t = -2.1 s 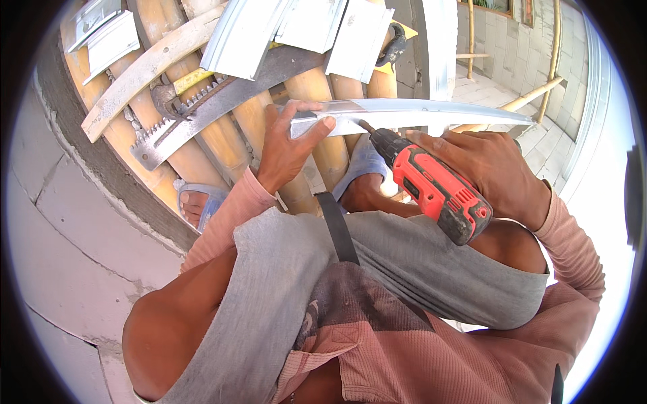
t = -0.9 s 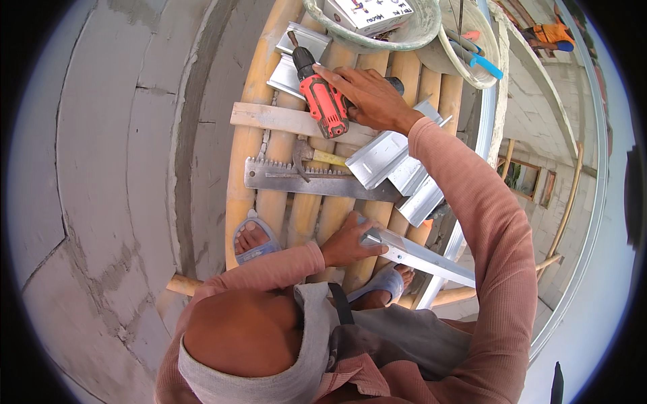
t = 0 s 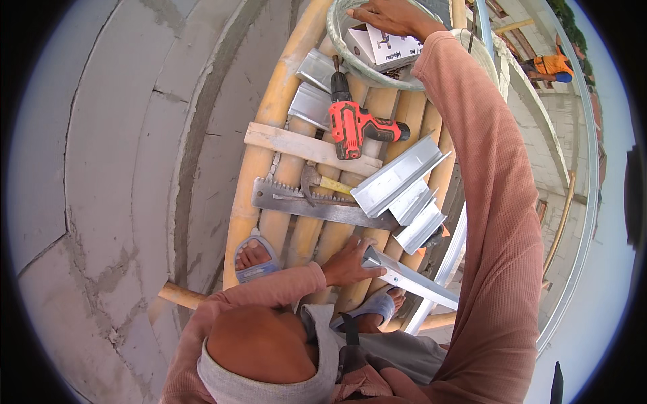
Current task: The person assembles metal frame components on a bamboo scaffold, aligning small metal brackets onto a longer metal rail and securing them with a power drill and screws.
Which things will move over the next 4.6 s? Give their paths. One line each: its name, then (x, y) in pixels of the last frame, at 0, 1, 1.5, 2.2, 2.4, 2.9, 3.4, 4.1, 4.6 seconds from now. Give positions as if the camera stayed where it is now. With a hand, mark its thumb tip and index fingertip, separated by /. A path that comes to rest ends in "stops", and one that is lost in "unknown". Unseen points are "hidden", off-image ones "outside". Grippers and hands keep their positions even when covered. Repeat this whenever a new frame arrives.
red and black cordless drill: (354, 125) (354, 125) (354, 125) (354, 125) (354, 125) (354, 125) (354, 125) (354, 125) (356, 140)
long metal rail with bracket: (417, 284) (417, 284) (421, 295) (408, 294) (407, 293) (408, 291) (408, 290) (430, 290) (384, 278)
left hand: (382, 274)/(370, 244) (381, 276)/(373, 242) (367, 285)/(365, 250) (363, 280)/(376, 253) (363, 282)/(372, 254) (366, 277)/(368, 251) (364, 274)/(374, 250) (371, 277)/(378, 253) (371, 282)/(379, 262)

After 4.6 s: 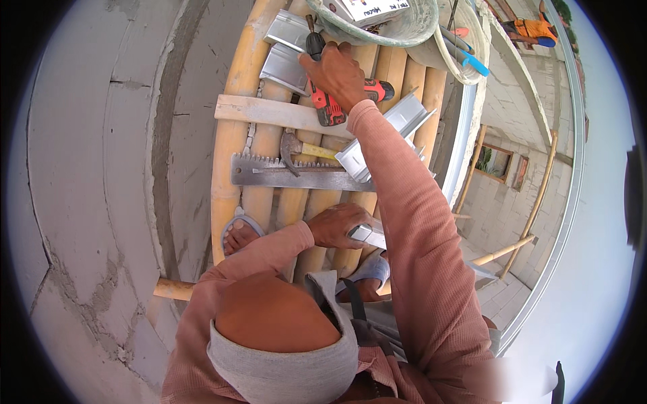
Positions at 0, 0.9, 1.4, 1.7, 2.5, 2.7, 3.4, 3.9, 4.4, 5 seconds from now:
red and black cordless drill: (332, 99) (427, 282) (428, 275) (411, 272) (421, 269) (415, 276) (414, 281) (412, 279) (408, 267) (395, 221)
long metal rail with bracket: (372, 236) (433, 254) (412, 248) stops
small metal screw: hidden hidden hidden hidden (392, 194) (393, 196) (391, 214) (392, 209) (402, 180) hidden
left hand: (362, 246)/(368, 224) (345, 246)/(364, 219) (370, 240)/(383, 209) (391, 209)/(398, 217) (385, 194)/(389, 186) (386, 195)/(391, 187) (389, 213)/(389, 208) (391, 211)/(392, 203) (400, 173)/(415, 186) (385, 105)/(398, 125)
right hand: (300, 59)/(326, 55) (432, 262)/(426, 244) (444, 257)/(430, 237) (430, 257)/(418, 231) (422, 264)/(418, 231) (419, 262)/(404, 245) (412, 267)/(398, 249) (414, 259)/(398, 252) (428, 221)/(398, 215) (432, 271)/(433, 211)

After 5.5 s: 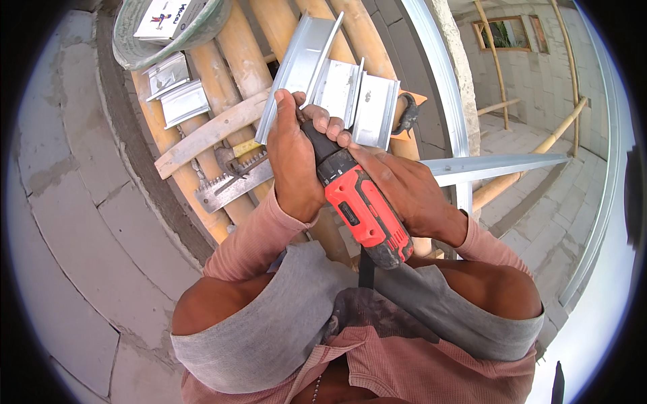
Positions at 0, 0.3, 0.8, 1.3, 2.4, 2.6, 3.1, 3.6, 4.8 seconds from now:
red and black cordless drill: (356, 200) (362, 205) (365, 205) (467, 242) (435, 253) (431, 244) (431, 241) (431, 241) (424, 217)
small metal screw: hidden hidden (287, 90) (382, 172) (368, 199) (363, 192) (360, 193) (360, 191) (351, 185)
left hand: (276, 92)/(303, 100) (284, 94)/(310, 94) (281, 96)/(317, 93) (332, 229)/(296, 178) (337, 193)/(344, 170) (339, 192)/(347, 170) (343, 192)/(355, 170) (345, 192)/(356, 171) (357, 189)/(358, 166)
right hand: (364, 199)/(357, 145) (365, 200)/(359, 146) (371, 201)/(362, 149) (464, 246)/(458, 193) (429, 285)/(429, 228) (425, 275)/(422, 221) (425, 270)/(419, 227) (423, 275)/(422, 224) (431, 253)/(403, 204)

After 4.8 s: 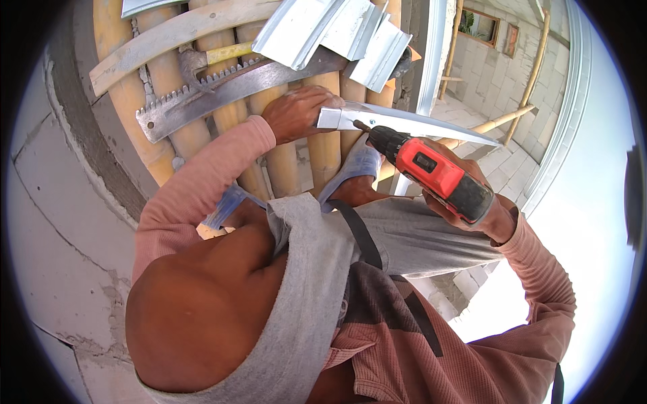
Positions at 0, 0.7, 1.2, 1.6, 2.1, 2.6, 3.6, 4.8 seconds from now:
red and black cordless drill: (429, 168) (431, 166) (428, 167) (427, 168) (425, 168) (423, 170) (420, 175) (412, 191)
small metal screw: (353, 121) (352, 120) (351, 122) (350, 122) (349, 122) (349, 124) (349, 124) (350, 135)
left hand: (332, 125)/(339, 102) (332, 125)/(340, 103) (332, 127)/(339, 104) (333, 126)/(339, 103) (332, 127)/(339, 103) (333, 127)/(338, 104) (330, 127)/(338, 105) (319, 138)/(319, 115)
right hand: (425, 202)/(416, 152) (428, 199)/(414, 153) (428, 200)/(413, 147) (429, 197)/(411, 145) (430, 198)/(412, 145) (428, 199)/(411, 147) (424, 205)/(406, 143) (416, 221)/(410, 155)

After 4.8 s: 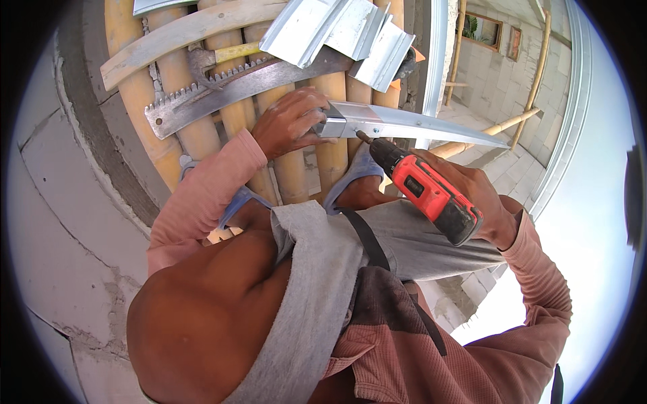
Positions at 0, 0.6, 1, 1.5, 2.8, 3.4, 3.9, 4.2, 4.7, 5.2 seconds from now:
red and black cordless drill: (420, 187) (424, 178) (424, 167) (427, 161) (420, 157) hidden hidden hidden hidden hidden
long metal rail with bracket: (414, 125) (412, 122) (409, 120) (409, 119) (411, 118) (419, 134) (425, 130) (426, 124) (424, 131) (399, 141)
small metal screw: (356, 131) (355, 122) (354, 120) (355, 121) (353, 117) (354, 126) (358, 131) (341, 132) hidden hidden
left hand: (326, 137)/(325, 114) (333, 129)/(324, 124) (338, 124)/(330, 125) (339, 122)/(331, 126) (340, 128)/(329, 132) (336, 128)/(325, 127) (339, 134)/(331, 130) (324, 139)/(317, 133) (306, 159)/(315, 149) (325, 170)/(343, 142)
right hand: (424, 217)/(416, 150) (426, 204)/(413, 147) (431, 198)/(416, 145) (435, 195)/(418, 140) (428, 193)/(410, 130) unknown

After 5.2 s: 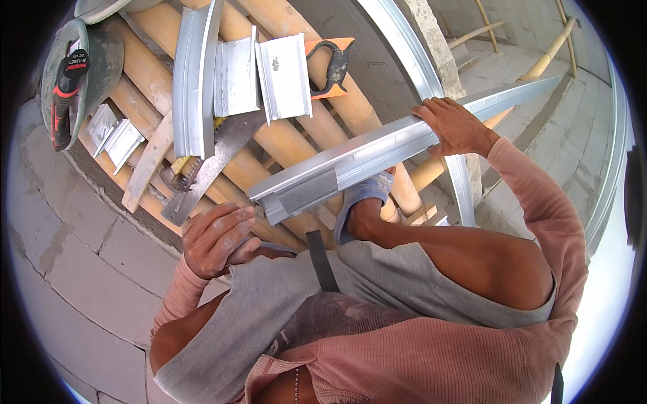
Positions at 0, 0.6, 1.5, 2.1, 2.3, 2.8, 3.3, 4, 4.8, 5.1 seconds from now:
red and black cordless drill: (67, 93) (67, 93) (67, 93) (67, 93) (67, 93) (67, 93) (67, 93) hidden (561, 204) (518, 188)
long metal rail with bracket: (394, 143) (409, 116) (381, 136) (349, 146) (352, 148) (345, 148) (346, 155) stops
left hand: (264, 232)/(257, 209) (282, 176)/(263, 158) (278, 172)/(279, 163) (286, 170)/(287, 154) (288, 171)/(291, 154) (294, 168)/(293, 150) (169, 214)/(168, 199) (68, 66)/(72, 74) (79, 69)/(75, 58) (98, 162)/(91, 142)
right hand: (437, 149)/(417, 111) (395, 135)/(385, 100) (401, 147)/(403, 106) (370, 148)/(374, 119) (364, 150)/(369, 122) (363, 148)/(368, 120) (65, 109)/(41, 106) unknown

